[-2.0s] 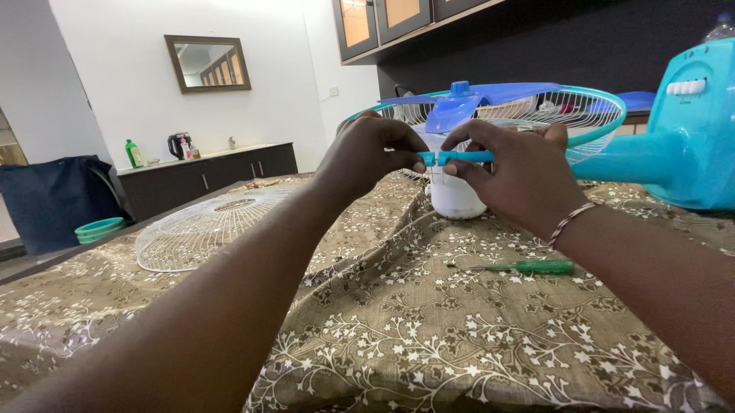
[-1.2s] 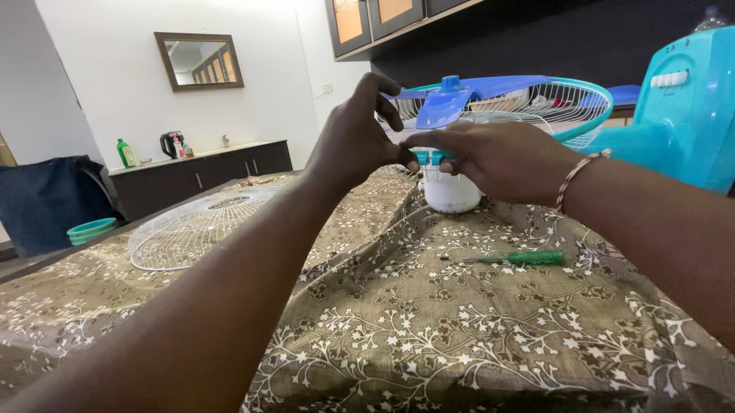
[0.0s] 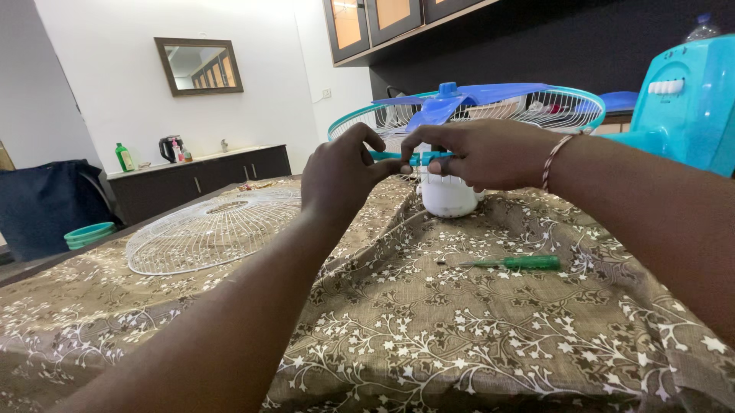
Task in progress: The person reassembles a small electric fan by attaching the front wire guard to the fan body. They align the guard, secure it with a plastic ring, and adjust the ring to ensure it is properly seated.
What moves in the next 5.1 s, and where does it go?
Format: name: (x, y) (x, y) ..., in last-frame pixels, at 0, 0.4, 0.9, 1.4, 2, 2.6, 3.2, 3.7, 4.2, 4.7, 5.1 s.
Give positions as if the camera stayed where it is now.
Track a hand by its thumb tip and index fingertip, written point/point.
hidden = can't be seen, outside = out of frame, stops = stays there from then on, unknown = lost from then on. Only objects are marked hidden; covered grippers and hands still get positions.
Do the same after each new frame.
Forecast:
white wire front fan guard: (218, 227) (218, 227) (218, 227) (218, 227) (218, 227) (218, 227) (214, 224) (199, 209) (214, 196) (218, 229) (223, 228)
left hand: (405, 169)/(376, 152) (405, 169)/(374, 151) (416, 169)/(372, 144) (419, 176)/(375, 158) (337, 235)/(312, 211) (290, 243)/(267, 214) (277, 250)/(251, 227) (243, 217)/(205, 185) (256, 217)/(221, 196) (269, 244)/(252, 235) (272, 259)/(243, 226)
right hand: (426, 172)/(403, 146) (420, 172)/(402, 151) (420, 165)/(399, 154) (432, 167)/(404, 154) (419, 171)/(404, 162) stops

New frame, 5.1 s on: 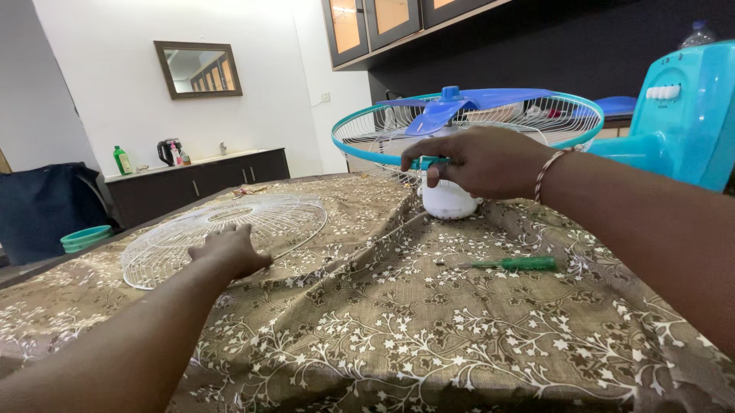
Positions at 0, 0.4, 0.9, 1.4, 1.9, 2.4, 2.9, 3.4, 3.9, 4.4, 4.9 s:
white wire front fan guard: (226, 229) (235, 232) (242, 233) (239, 236) (243, 230) (230, 188) (207, 198) (218, 181) (254, 69) (443, 73) (477, 107)
left hand: (274, 260)/(245, 227) (288, 265)/(265, 227) (271, 237)/(252, 230) (229, 246)/(202, 235) (265, 252)/(209, 241) (217, 183)/(162, 218) (101, 243)/(122, 242) (138, 234)/(144, 215) (154, 159)/(173, 128) (311, 127)/(319, 104) (356, 118)/(377, 119)
right hand: (418, 178)/(404, 167) (420, 177)/(406, 165) (419, 179)/(409, 171) (424, 180)/(406, 170) (420, 180)/(410, 172) (426, 177)/(407, 171) (424, 177)/(405, 170) (429, 175)/(404, 169) (432, 177)/(415, 172) (435, 174)/(406, 173) (431, 169)/(402, 172)

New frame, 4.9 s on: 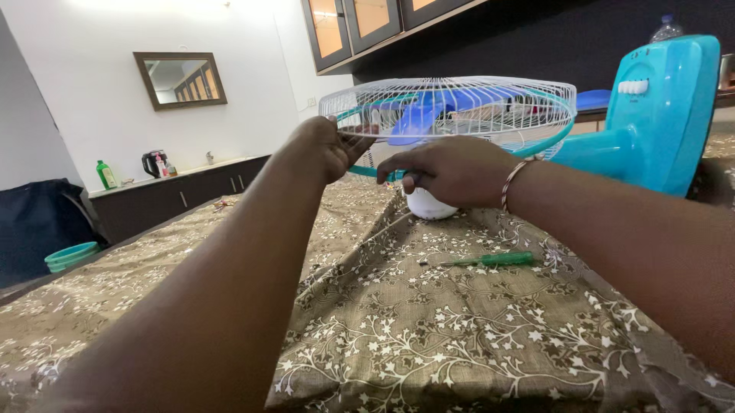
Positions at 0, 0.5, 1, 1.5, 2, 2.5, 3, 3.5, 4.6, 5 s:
teal plastic guard ring: (397, 176) (399, 173) (398, 174) (418, 157) (424, 156) (415, 154) (419, 154) (419, 150) (444, 145) (444, 138)
left hand: (332, 123)/(354, 124) (332, 143)/(333, 153) (331, 142)/(312, 162) (342, 146)/(343, 149) (347, 149)/(343, 149) (342, 140)/(342, 148) (360, 151)/(343, 154) (389, 151)/(353, 143) (395, 135)/(380, 142) (400, 138)/(373, 143)
right hand: (406, 174)/(378, 177) (417, 174)/(383, 177) (422, 174)/(386, 175) (424, 165)/(403, 147) (415, 168)/(430, 103) (404, 167)/(428, 105) (408, 164)/(433, 128) (410, 163)/(431, 131) (425, 147)/(466, 104) (430, 143)/(503, 76)

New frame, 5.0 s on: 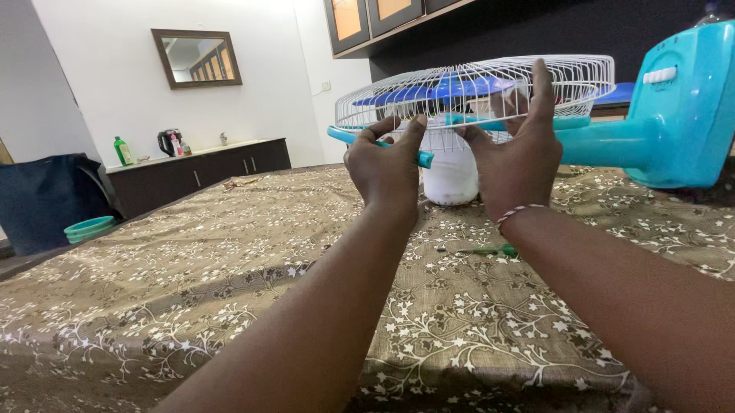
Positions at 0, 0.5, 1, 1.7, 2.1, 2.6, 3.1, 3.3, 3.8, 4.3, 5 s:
white wire front fan guard: (473, 92) (474, 96) (474, 99) (475, 99) (476, 101) (474, 108) (472, 104) (471, 98) (466, 97) (471, 93) (465, 90)
teal plastic guard ring: (471, 122) (419, 151) (415, 157) (409, 164) (403, 164) (397, 165) (400, 165) (401, 165) (402, 156) stops
left hand: (426, 120)/(397, 126) (418, 119)/(368, 130) (410, 124)/(368, 135) (401, 127)/(362, 135) (390, 135)/(358, 137) (382, 143)/(352, 142) (362, 115)/(344, 126) (363, 94)/(332, 128) (362, 98)/(337, 112) (352, 110)/(331, 113) (337, 80)/(324, 104)
right hand: (456, 126)/(538, 58) (494, 116)/(543, 131) (587, 121)/(568, 146) (617, 93)/(608, 102) (627, 92)/(615, 111) (600, 129)/(607, 96) (605, 74)/(583, 87) (603, 60)/(587, 81) (596, 68)/(590, 79) (592, 52)/(585, 75) (575, 29)/(558, 68)

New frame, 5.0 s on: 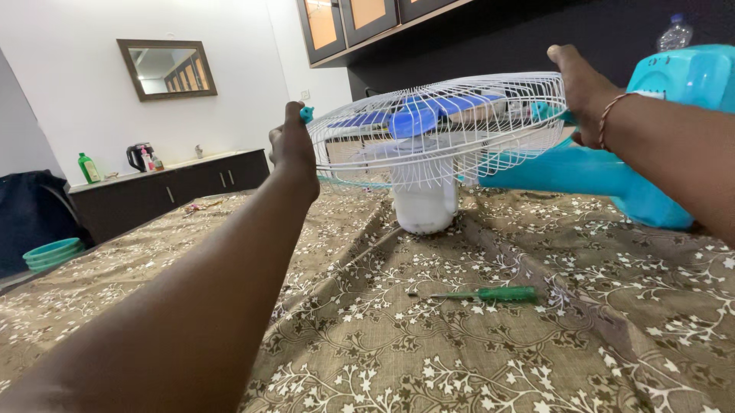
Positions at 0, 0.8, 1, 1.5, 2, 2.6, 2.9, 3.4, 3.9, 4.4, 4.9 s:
left hand: (300, 106)/(289, 128) (287, 111)/(285, 131) (287, 126)/(282, 134) (270, 179)/(279, 180) (298, 136)/(294, 159) (289, 119)/(305, 128) (288, 103)/(295, 126) (289, 113)/(306, 126) (284, 109)/(300, 119) (276, 106)/(293, 115) (266, 103)/(289, 114)
right hand: (551, 53)/(535, 91) (569, 39)/(555, 101) (589, 52)/(553, 96) (576, 112)/(570, 112) (585, 136)/(570, 127) (564, 64)/(557, 82) (547, 66)/(544, 82) (561, 64)/(552, 88) (571, 61)/(562, 91) (566, 61)/(562, 85) (578, 50)/(562, 73)

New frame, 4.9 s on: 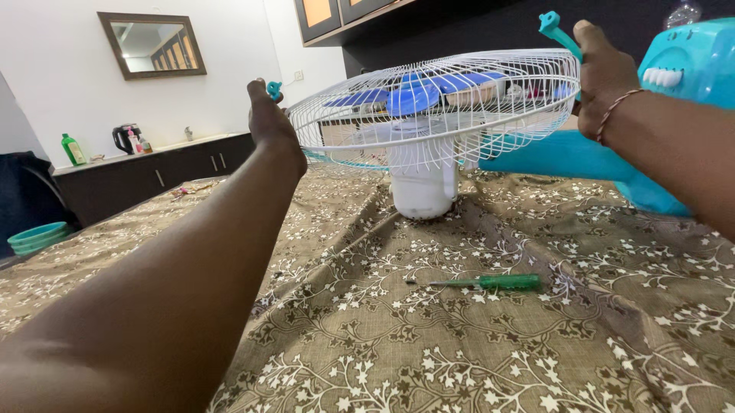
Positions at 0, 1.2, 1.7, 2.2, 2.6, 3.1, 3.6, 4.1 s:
teal plastic guard ring: (370, 166) (370, 162) (397, 66) (405, 74) (395, 128) (374, 168) (419, 58) (392, 128)
left hand: (255, 79)/(280, 92) (250, 171)/(257, 169) (249, 163)/(252, 151) (257, 155)/(249, 154) (257, 129)/(256, 141) (267, 160)/(270, 163) (262, 153)/(259, 157) (264, 148)/(266, 151)
right hand: (586, 26)/(567, 52) (606, 81)/(598, 96) (606, 93)/(598, 91) (608, 83)/(607, 75) (602, 66)/(602, 73) (566, 101)/(585, 121) (594, 102)/(585, 99) (593, 77)/(586, 92)

